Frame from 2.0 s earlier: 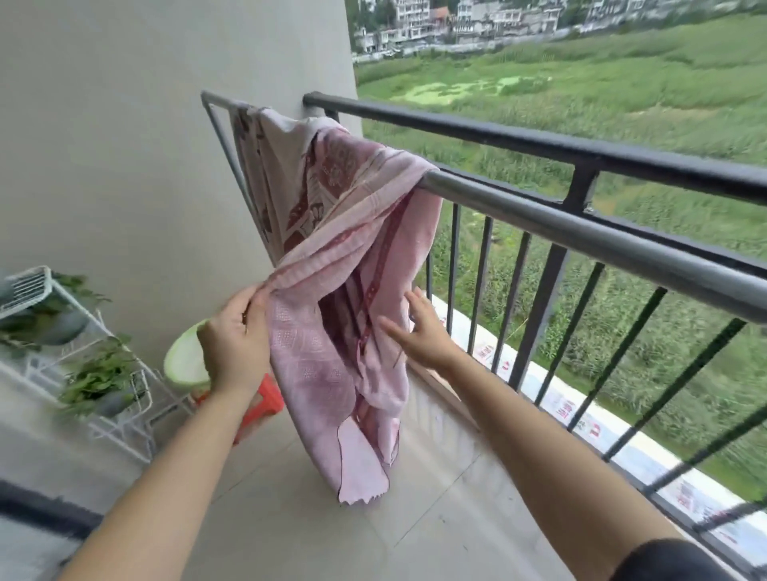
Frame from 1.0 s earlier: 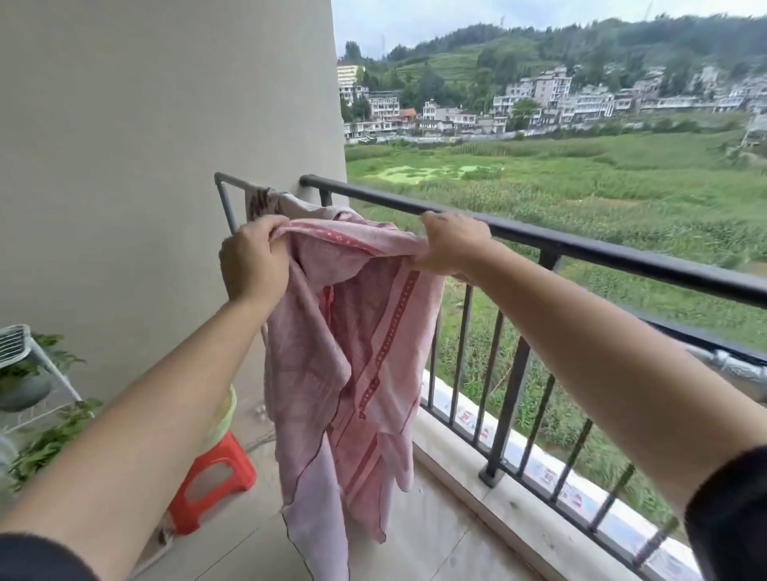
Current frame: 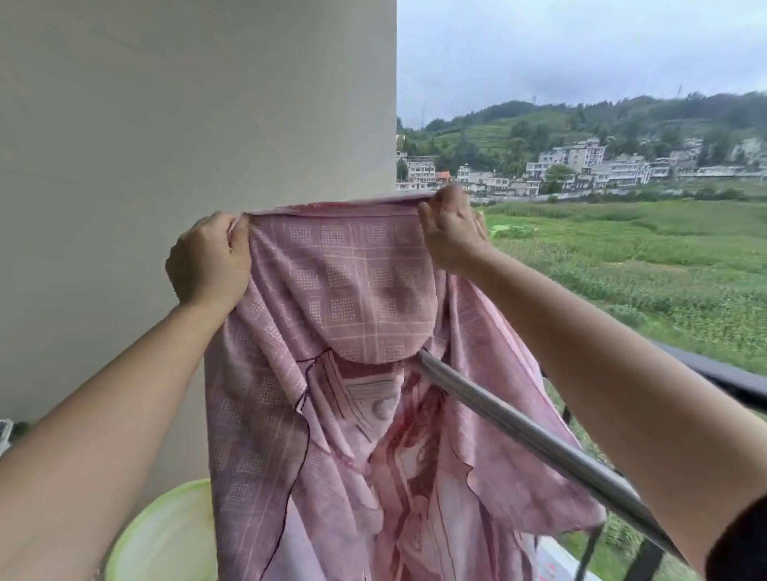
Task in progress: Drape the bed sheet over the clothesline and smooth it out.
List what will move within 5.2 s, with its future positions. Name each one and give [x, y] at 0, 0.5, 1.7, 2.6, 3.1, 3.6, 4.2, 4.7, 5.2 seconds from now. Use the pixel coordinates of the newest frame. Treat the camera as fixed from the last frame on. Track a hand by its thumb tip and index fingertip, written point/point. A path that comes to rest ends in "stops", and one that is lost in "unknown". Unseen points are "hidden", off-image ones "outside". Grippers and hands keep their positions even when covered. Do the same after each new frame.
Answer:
pink patterned bed sheet: [366, 389] [349, 403] [345, 445] [462, 444] hidden hidden hidden hidden hidden
left hand: [237, 216]/[233, 246] [338, 330]/[323, 325] [335, 282]/[331, 290] [760, 426]/[739, 444] unknown
right hand: [423, 205]/[432, 208] [352, 302]/[364, 321] [360, 319]/[387, 319] outside unknown

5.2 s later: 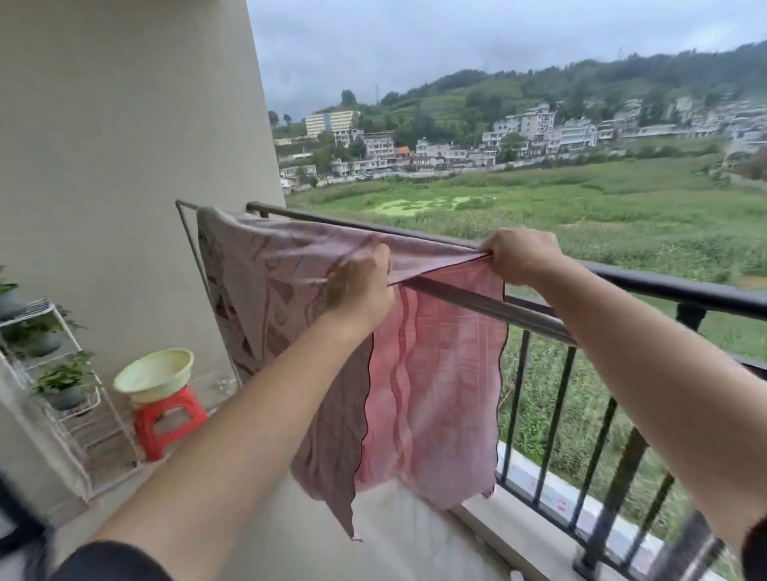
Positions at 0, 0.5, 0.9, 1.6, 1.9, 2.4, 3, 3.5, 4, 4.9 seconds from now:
pink patterned bed sheet: [360, 353] [392, 372] [447, 373] [430, 413] [430, 407] [452, 416] [446, 449] [434, 417] [431, 411] [453, 379]
left hand: [376, 277]/[385, 272] [492, 249]/[491, 252] [690, 290]/[680, 294] [621, 436]/[603, 424] outside [612, 347]/[607, 328] [555, 308]/[547, 311] [424, 355]/[386, 353] [402, 427]/[396, 425] [285, 384]/[282, 365]
right hand: [497, 251]/[487, 267] [559, 305]/[555, 306] [741, 312]/[724, 320] [726, 433]/[747, 451] [702, 449]/[708, 461] outside [700, 558]/[686, 556] [668, 573]/outside [713, 570]/outside [387, 411]/[394, 405]

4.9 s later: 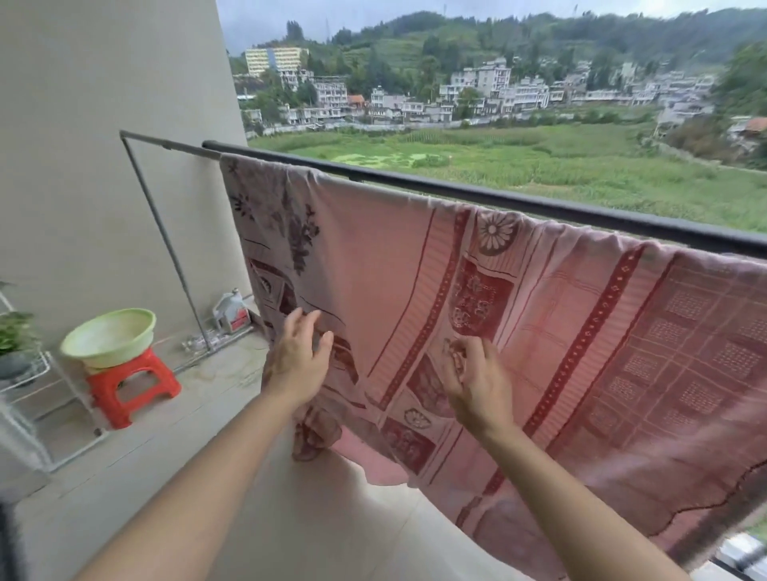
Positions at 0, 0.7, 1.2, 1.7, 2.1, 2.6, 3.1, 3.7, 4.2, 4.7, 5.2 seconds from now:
pink patterned bed sheet: [443, 329] [443, 329] [282, 240] [220, 227] [225, 239] [207, 208] [201, 198] [213, 189] [222, 186] [229, 179] [271, 211]
left hand: [327, 331]/[317, 311] [217, 227]/[206, 218] [252, 221]/[260, 219] [225, 166]/[228, 173] [219, 199]/[225, 198] [233, 188]/[229, 194] [208, 183]/[210, 183] [259, 152]/[259, 150] [264, 185]/[267, 187] [269, 76]/[274, 82] [299, 100]/[307, 95]
right hand: [447, 354]/[452, 348] [258, 240]/[263, 232] [243, 227]/[258, 221] [224, 202]/[237, 211] [223, 246]/[243, 236] [221, 178]/[229, 171] [224, 154]/[232, 158] [216, 95]/[227, 105] [219, 76]/[234, 91] [227, 102]/[239, 112] [280, 178]/[290, 179]

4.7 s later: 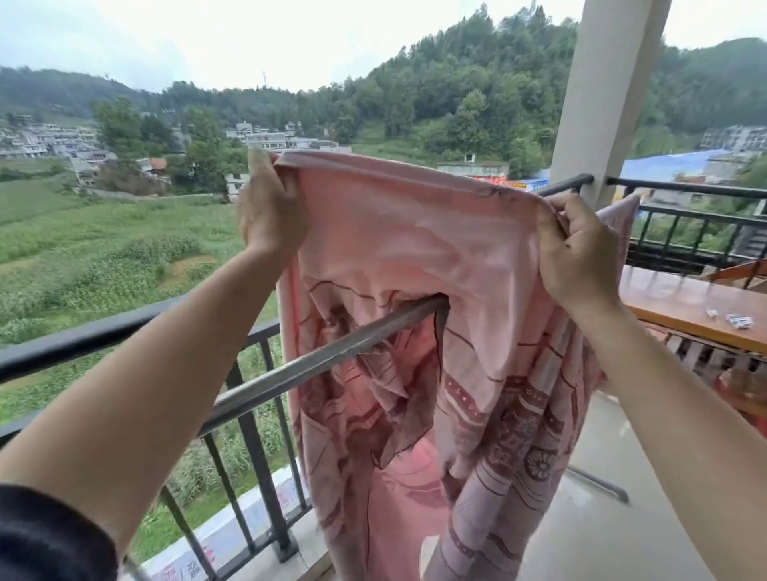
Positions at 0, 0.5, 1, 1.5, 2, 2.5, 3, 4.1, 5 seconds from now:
pink patterned bed sheet: [455, 359] [482, 358] [486, 374] [492, 357] [471, 374] [460, 388] [467, 380] [482, 373] [450, 373]
left hand: [274, 161]/[279, 171] [455, 187]/[457, 178] [466, 247]/[444, 245] [429, 275]/[424, 285] [372, 202]/[364, 185] [427, 229]/[417, 254] [435, 305]/[398, 303] [422, 224]/[407, 262] [261, 64]/[262, 147]
right hand: [540, 205]/[535, 215] [602, 261]/[607, 255] [484, 270]/[470, 278] [539, 173]/[533, 199] [566, 202]/[570, 196] [433, 320]/[455, 307] [480, 271]/[478, 280] [470, 314]/[473, 284] [540, 283]/[537, 288]

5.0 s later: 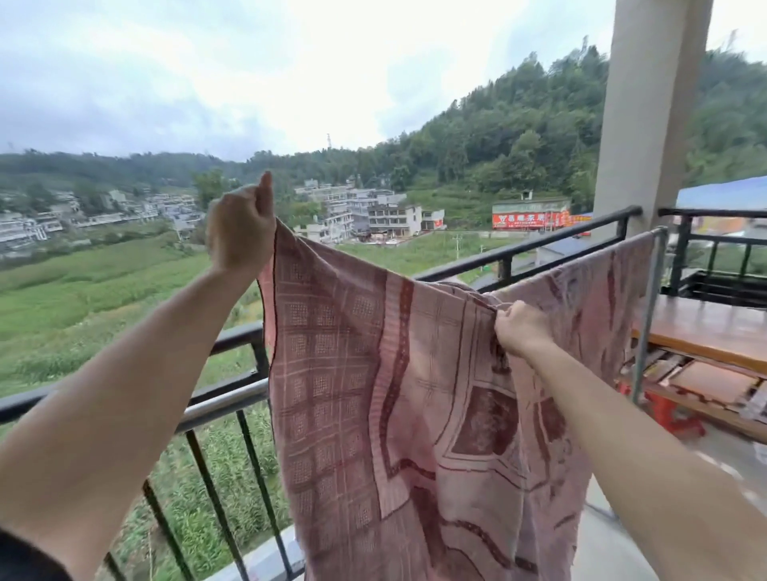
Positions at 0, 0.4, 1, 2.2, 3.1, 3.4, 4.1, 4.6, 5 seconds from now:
pink patterned bed sheet: [449, 395] [459, 407] [248, 570] outside outside outside outside outside outside
left hand: [265, 172]/[265, 220] [228, 204]/[237, 255] [56, 380]/[14, 345] outside outside outside unknown
right hand: [510, 310]/[515, 316] [289, 382]/[345, 348] [146, 390]/[148, 434] outside outside outside outside outside outside

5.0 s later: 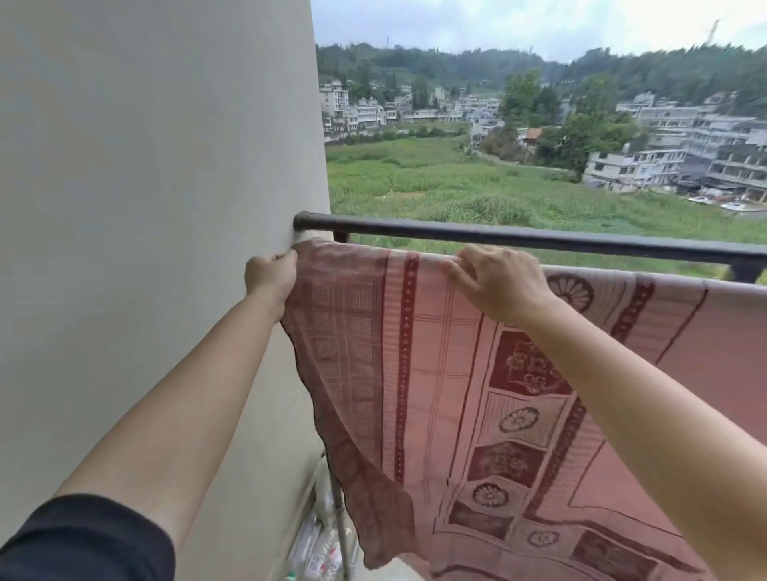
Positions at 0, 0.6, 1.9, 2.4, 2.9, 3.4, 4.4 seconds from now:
pink patterned bed sheet: [539, 407] [545, 423] outside outside outside outside outside
left hand: [297, 253]/[299, 268] [309, 224]/[296, 215] outside outside outside outside outside
right hand: [447, 261]/[468, 273] [458, 272]/[481, 258] outside outside outside outside outside

